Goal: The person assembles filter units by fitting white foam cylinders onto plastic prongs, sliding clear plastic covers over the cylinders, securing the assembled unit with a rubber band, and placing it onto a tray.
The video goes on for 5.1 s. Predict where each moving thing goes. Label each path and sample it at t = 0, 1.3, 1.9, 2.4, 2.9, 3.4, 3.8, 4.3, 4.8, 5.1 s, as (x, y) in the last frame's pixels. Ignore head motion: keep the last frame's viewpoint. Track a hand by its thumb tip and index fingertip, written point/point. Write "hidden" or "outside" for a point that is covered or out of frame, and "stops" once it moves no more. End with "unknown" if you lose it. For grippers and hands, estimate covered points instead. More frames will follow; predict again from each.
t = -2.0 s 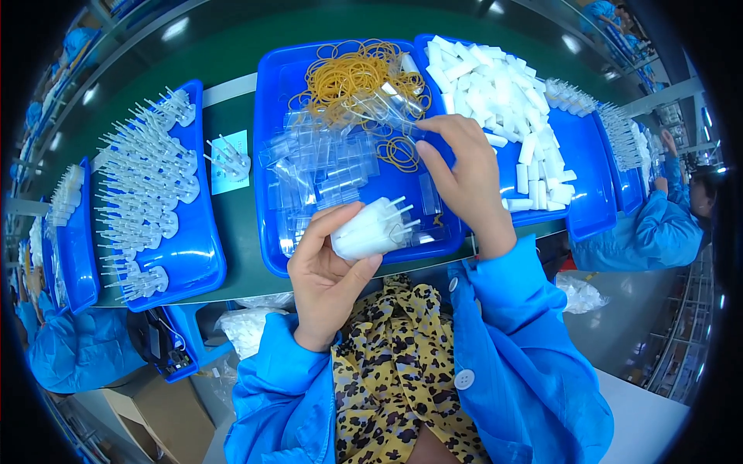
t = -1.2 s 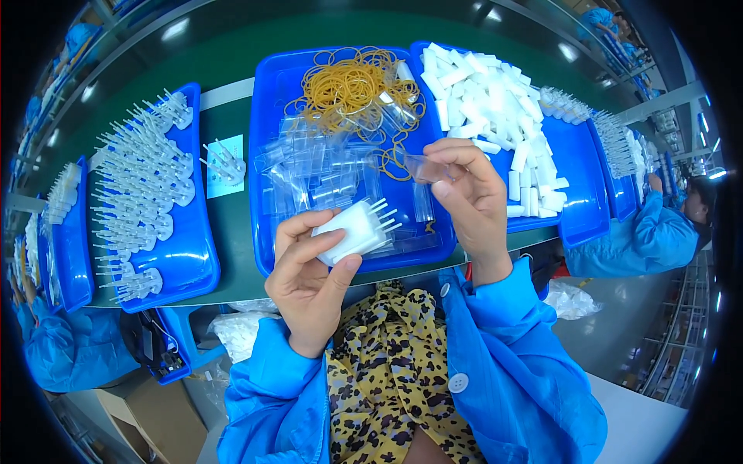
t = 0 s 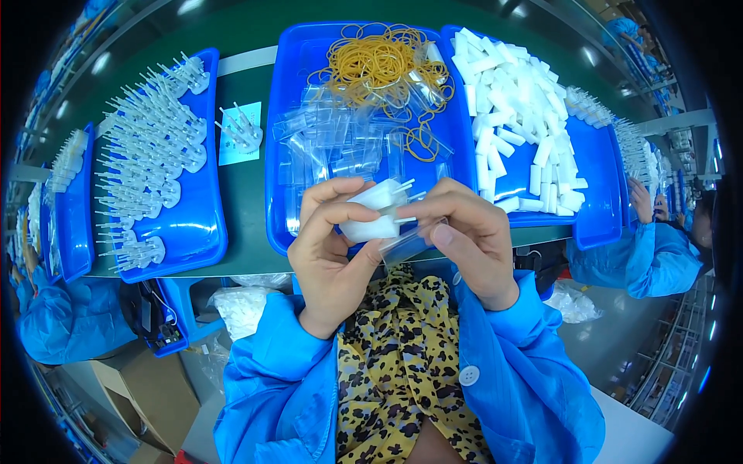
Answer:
filter unit with white foam cylinders: (371, 212) (366, 213) (369, 212) (392, 204) (398, 208) (388, 212) (378, 208) (373, 211) stops
clear plastic cover: (409, 244) (411, 216) (419, 205) (425, 174) (406, 210) (396, 218) hidden hidden hidden hidden
left hand: (391, 237)/(377, 216) (389, 234)/(378, 212) (389, 232)/(381, 213) (390, 233)/(371, 200) (412, 242)/(350, 205) (399, 239)/(343, 199) (393, 245)/(366, 215) (383, 233)/(377, 207) (377, 234)/(379, 216) (378, 238)/(374, 212)
right hand: (430, 233)/(408, 215) (433, 218)/(437, 194) (431, 203)/(434, 173) (383, 241)/(450, 142) (385, 238)/(432, 176) (406, 225)/(421, 187) (399, 225)/(410, 187) (399, 222)/(406, 193) (398, 219)/(403, 203) (393, 238)/(394, 216)

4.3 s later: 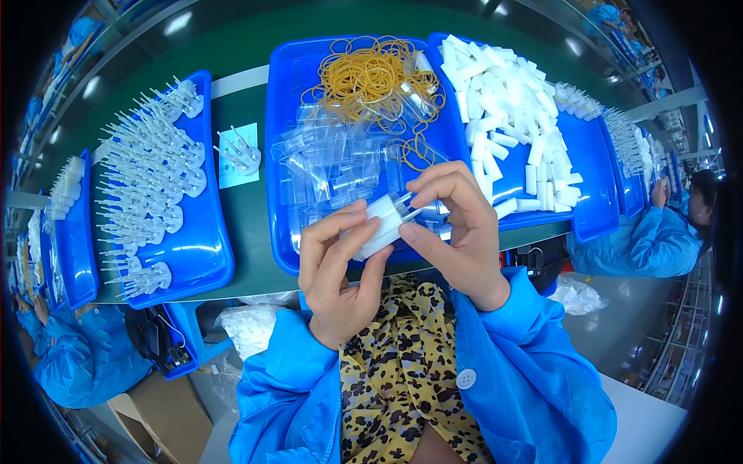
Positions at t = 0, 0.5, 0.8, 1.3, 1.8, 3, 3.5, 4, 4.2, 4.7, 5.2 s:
filter unit with white foam cylinders: (376, 226) (374, 226) (371, 226) (349, 232) (362, 237) (370, 222) (373, 228) (370, 231) (371, 230) (378, 227) (400, 207)
clear plastic cover: hidden hidden hidden (431, 148) (478, 160) (451, 197) (435, 207) (428, 210) (423, 211) (422, 199) (425, 171)
left hand: (387, 246)/(380, 222) (381, 248)/(382, 231) (382, 252)/(377, 228) (338, 247)/(339, 223) (357, 254)/(354, 225) (392, 231)/(380, 209) (390, 239)/(378, 212) (387, 239)/(374, 211) (391, 239)/(377, 210) (398, 242)/(391, 214) (410, 231)/(391, 182)
right hand: (402, 235)/(407, 206) (401, 233)/(405, 216) (398, 251)/(397, 230) (439, 161)/(437, 141) (464, 171)/(471, 146) (460, 201)/(443, 177) (445, 211)/(432, 184) (432, 215)/(422, 188) (433, 215)/(423, 187) (430, 204)/(423, 164) (392, 237)/(445, 132)

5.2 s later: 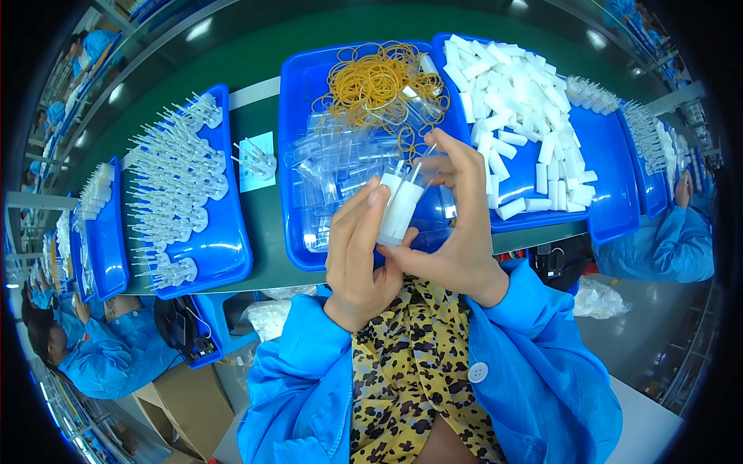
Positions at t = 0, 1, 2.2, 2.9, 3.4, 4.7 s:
filter unit with white foam cylinders: (396, 209) (414, 231) (336, 224) (322, 219) (352, 241) (374, 226)
clear plastic cover: (419, 174) (425, 230) hidden hidden hidden hidden
yellow rubber band: (424, 158) (424, 158) (424, 157) (449, 162) (392, 193) (449, 206)
left hand: (411, 231)/(382, 186) (426, 275)/(400, 189) (310, 231)/(357, 178) (289, 216)/(352, 182) (307, 240)/(365, 196) (390, 243)/(351, 201)
right hand: (391, 237)/(436, 135) (428, 266)/(416, 189) (436, 167)/(435, 166) (462, 148)/(447, 142) (377, 275)/(351, 199) (433, 231)/(434, 157)

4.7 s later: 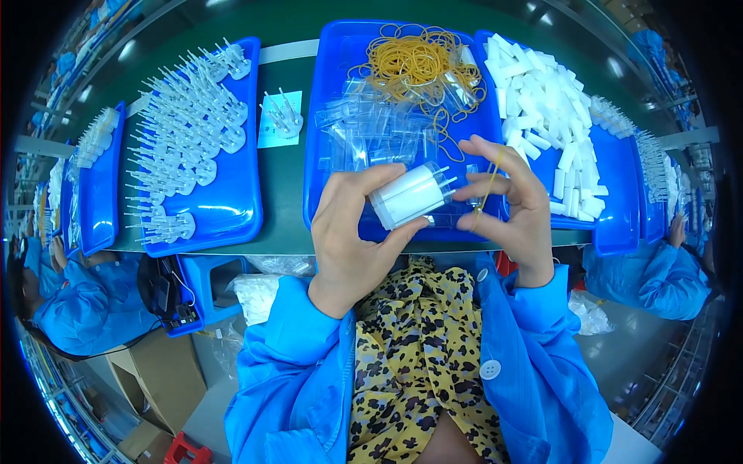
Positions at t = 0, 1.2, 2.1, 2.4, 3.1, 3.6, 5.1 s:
filter unit with white foam cylinders: (409, 196) (424, 211) (455, 221) (427, 223) (568, 224) (590, 135) (609, 130)
yellow rubber band: (489, 187) (471, 205) (453, 221) (396, 218) (544, 209) hidden hidden
left hand: (419, 218)/(393, 166) (397, 238)/(411, 180) (446, 243)/(438, 187) (395, 236)/(413, 181) (488, 237)/(476, 171) (484, 253)/(485, 226) (445, 229)/(457, 221)
right hand: (466, 211)/(477, 139) (455, 241)/(452, 164) (447, 244)/(454, 174) (487, 290)/(473, 198) (525, 250)/(542, 194) (583, 136)/(589, 130) (562, 189)/(572, 179)

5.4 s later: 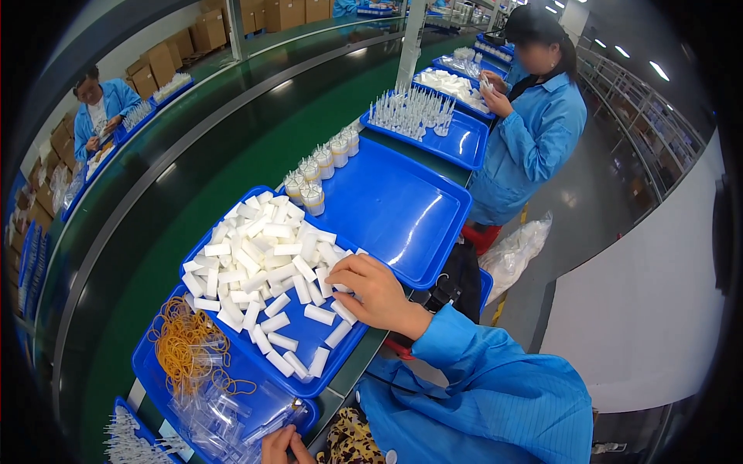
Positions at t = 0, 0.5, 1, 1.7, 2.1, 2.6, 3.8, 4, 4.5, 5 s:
white plastic pronged base: outside outside outside outside outside (242, 446) (249, 435) (253, 433) (253, 443) (251, 440)
white foam cylinder: hidden (345, 272) (355, 258) (309, 332) (302, 344) (276, 404) (272, 420) (275, 421) stops
white foam cylinder: hidden hidden (278, 344) (278, 344) (278, 344) (278, 344) (278, 344) (278, 344) (294, 336) (283, 396)
left hand: (292, 436)/(290, 428) (246, 463)/(245, 460) outside outside outside (266, 438)/(257, 431) (274, 434)/(252, 418) (281, 435)/(257, 418) (269, 438)/(265, 428) (267, 436)/(263, 426)
right hand: (340, 296)/(333, 283) (356, 277)/(338, 263) (362, 254)/(355, 237) (316, 330)/(306, 312) (309, 345)/(298, 328) (280, 397)/(274, 382) (283, 412)/(275, 408) (284, 405)/(276, 399) (298, 337)/(290, 333) (282, 394)/(271, 374)

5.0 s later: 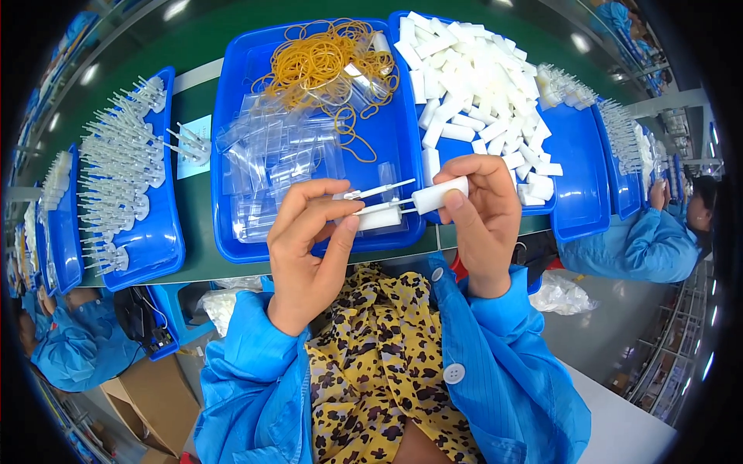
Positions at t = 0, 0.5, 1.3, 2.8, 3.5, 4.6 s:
white plastic pronged base: (367, 205) (361, 204) (365, 197) (369, 210) (368, 206) (377, 219)
white foam cylinder: (440, 195) (413, 201) (385, 200) (381, 215) hidden hidden
white foam cylinder: hidden hidden hidden (434, 185) (394, 205) (382, 219)
left hand: (351, 218)/(359, 203) (352, 217)/(356, 202) (352, 212)/(356, 197) (352, 218)/(356, 209) (355, 221)/(358, 211) (373, 248)/(373, 218)
right hand: (449, 193)/(457, 164) (427, 201)/(445, 188) (409, 198)/(416, 188) (457, 181)/(452, 169) (417, 194)/(422, 184) (458, 144)/(459, 129)

